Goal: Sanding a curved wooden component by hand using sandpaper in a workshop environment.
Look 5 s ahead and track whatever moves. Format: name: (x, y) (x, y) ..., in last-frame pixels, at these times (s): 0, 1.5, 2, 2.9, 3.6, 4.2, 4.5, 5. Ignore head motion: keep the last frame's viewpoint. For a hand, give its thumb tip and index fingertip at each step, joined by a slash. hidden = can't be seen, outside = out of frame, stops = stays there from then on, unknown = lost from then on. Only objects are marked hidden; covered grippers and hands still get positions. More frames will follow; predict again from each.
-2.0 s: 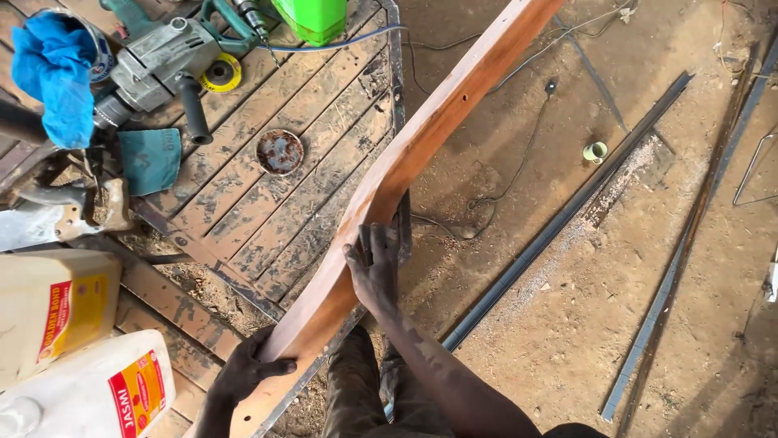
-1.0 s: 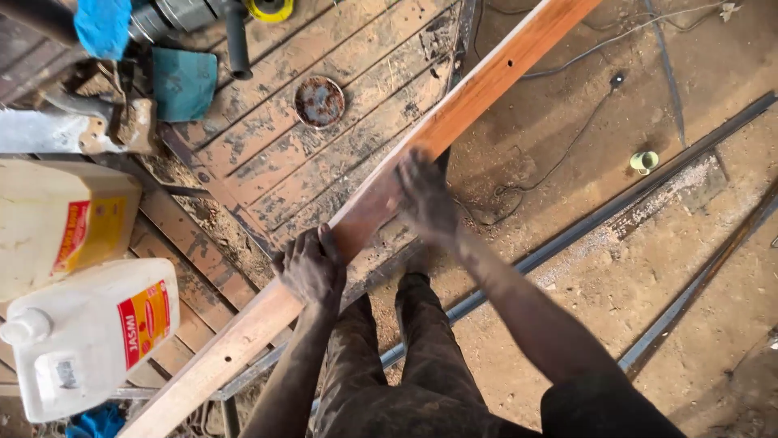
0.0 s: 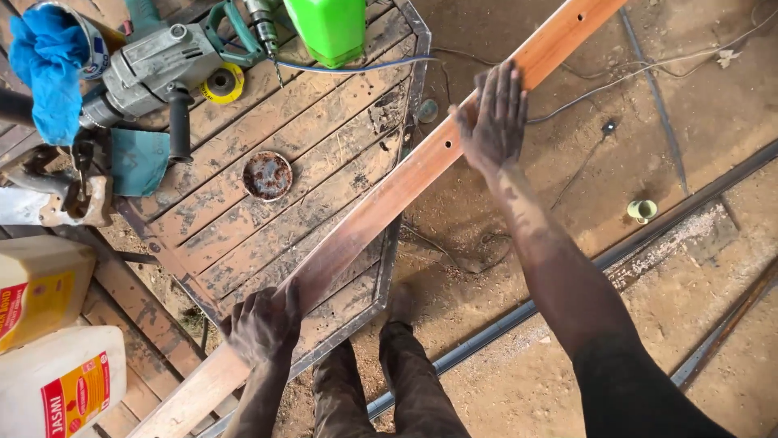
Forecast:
curved wooden piece with drilled holes: (326, 262) (367, 216) (382, 207) (352, 229) (334, 262) (308, 276) (276, 310) (256, 336)
small dark piece of sandpaper: (501, 83) (585, 8) (530, 75) hidden (422, 196) hidden hidden hidden
right hand: (447, 122)/(483, 82) (534, 45)/outside (478, 98)/(511, 35) outside (374, 227)/(389, 173) (350, 252)/(346, 207) (324, 303)/(301, 256) (289, 334)/(256, 309)

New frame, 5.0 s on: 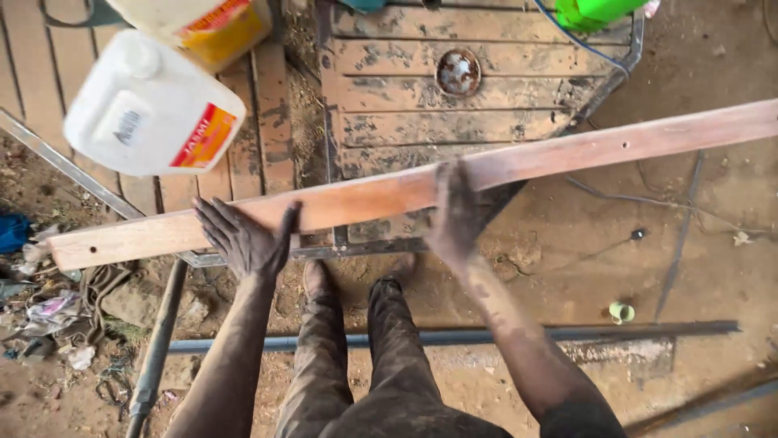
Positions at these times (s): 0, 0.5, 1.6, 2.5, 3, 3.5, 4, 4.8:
curved wooden piece with drilled holes: (419, 189) (412, 187) (356, 210) (238, 249) (238, 253) (281, 232) (332, 217) (364, 209)
left hand: (294, 211)/(212, 195) (223, 218)/(152, 217) (109, 231)/(78, 235) outside/(52, 284) outside/(58, 269) (56, 242)/(71, 258) (100, 227)/(58, 243) (87, 248)/(91, 271)
right hand: (425, 209)/(440, 165) (366, 221)/(368, 173) (221, 268)/(180, 229) (177, 274)/(116, 243) (140, 282)/(80, 249) (284, 249)/(279, 206) (322, 232)/(336, 193) (336, 239)/(330, 185)

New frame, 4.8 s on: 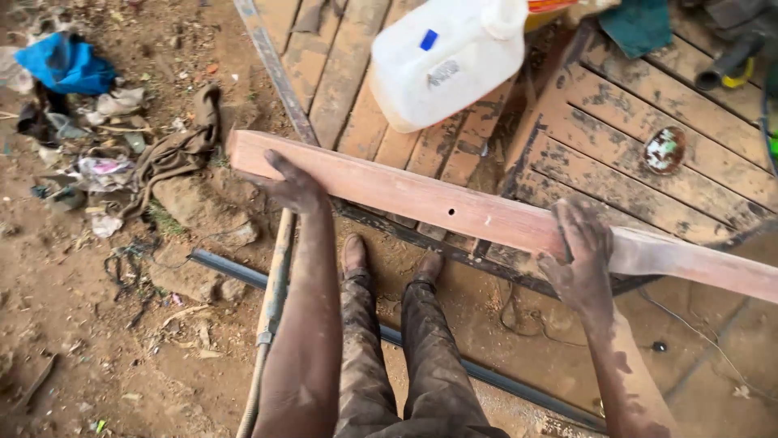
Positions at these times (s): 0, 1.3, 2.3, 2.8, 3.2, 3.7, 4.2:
curved wooden piece with drilled holes: (602, 247) (661, 250) (760, 271) (754, 274) (764, 304) (626, 267) (737, 275)
left hand: (266, 146)/(243, 165) (552, 203)/(528, 199) (678, 263)/(685, 242) (625, 257)/(636, 229) unknown
right hand: (534, 257)/(561, 204) (606, 246)/(608, 219) outside outside outside outside outside

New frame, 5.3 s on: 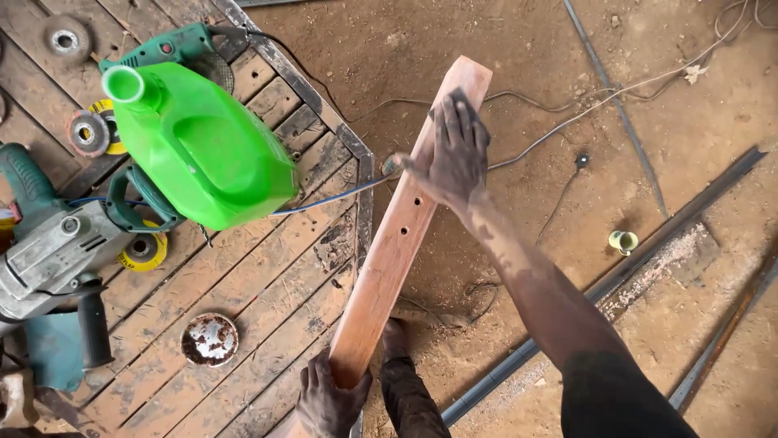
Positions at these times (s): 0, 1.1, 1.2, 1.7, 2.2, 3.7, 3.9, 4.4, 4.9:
curved wooden piece with drilled holes: (340, 371) (302, 436) (302, 435) outside outside outside outside outside outside
small dark piece of sandpaper: (457, 107) (453, 123) (393, 259) (363, 325) (370, 299) outside hidden hidden hidden
left hand: (369, 373)/(328, 352) (372, 376)/(331, 357) (368, 378)/(330, 355) (371, 375)/(330, 353) (376, 375)/(331, 352) outside outside outside outside
right hand: (405, 150)/(445, 98) (396, 183)/(437, 130) (351, 317)/(378, 249) (351, 372)/(356, 304) (329, 335)/(344, 292) outside/(300, 437) (327, 419)/(330, 369) outside/(299, 409) outside

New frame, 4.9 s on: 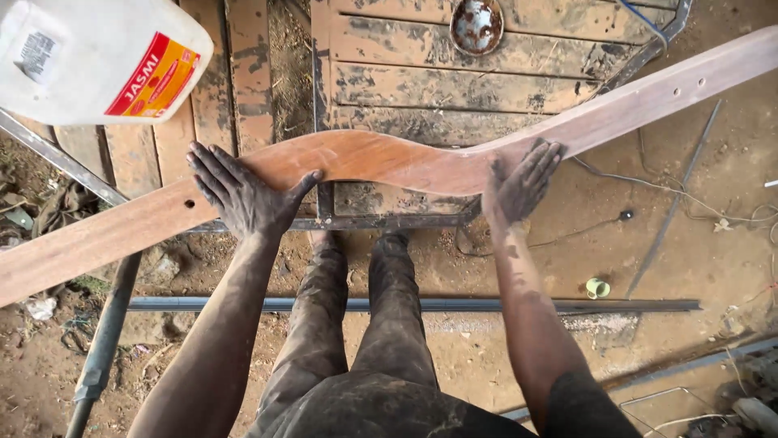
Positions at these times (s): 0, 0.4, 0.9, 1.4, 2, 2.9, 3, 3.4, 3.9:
curved wooden piece with drilled holes: (391, 161) (386, 165) (345, 162) (334, 164) (302, 177) (308, 184) (296, 185) (271, 198) (240, 211)
small dark piece of sandpaper: hidden hidden hidden hidden hidden (69, 231) (191, 186) (1, 251) (51, 229)
left hand: (319, 174)/(211, 149) (226, 188)/(113, 193) (215, 188)/(95, 200) (184, 193)/(90, 200) outside (28, 249)/(12, 263) (18, 249)/(13, 261) outside outside
right hand: (482, 152)/(530, 139) (446, 187)/(493, 154) (380, 174)/(423, 136) (336, 168)/(365, 125) (288, 176)/(328, 145) (62, 298)/(76, 222) (156, 242)/(188, 181) (61, 308)/(8, 255) (92, 276)/(29, 229)

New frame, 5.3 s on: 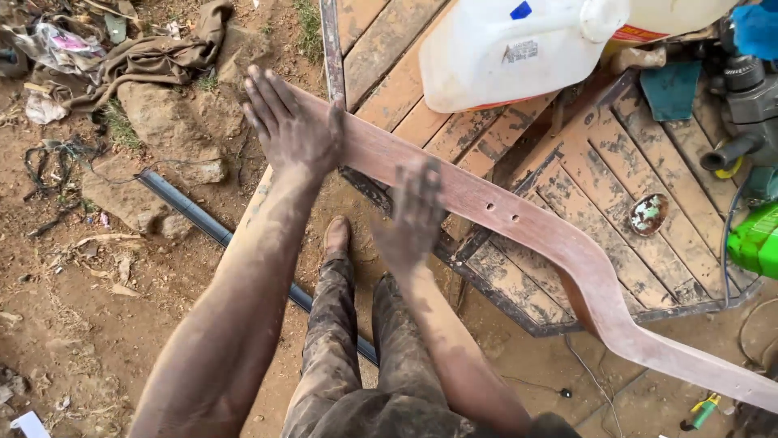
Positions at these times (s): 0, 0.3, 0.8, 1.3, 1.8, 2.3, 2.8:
curved wooden piece with drilled holes: (590, 268) (601, 268) (611, 270) (609, 269) (605, 257) (632, 275) (625, 276)
small dark piece of sandpaper: (419, 176) (469, 195) hidden hidden hidden (594, 238) (647, 301)
left hand: (341, 100)/(265, 77) (395, 149)/(340, 111) (329, 120)/(269, 91) (308, 103)/(284, 95) (302, 98)/(287, 82) (400, 146)/(351, 109) (544, 234)/(501, 185)
right hand: (389, 203)/(410, 169) (407, 212)/(457, 177) (459, 215)/(518, 195) (378, 180)/(430, 132) (269, 90)/(276, 69) (564, 223)/(573, 210) (616, 281)/(641, 277)

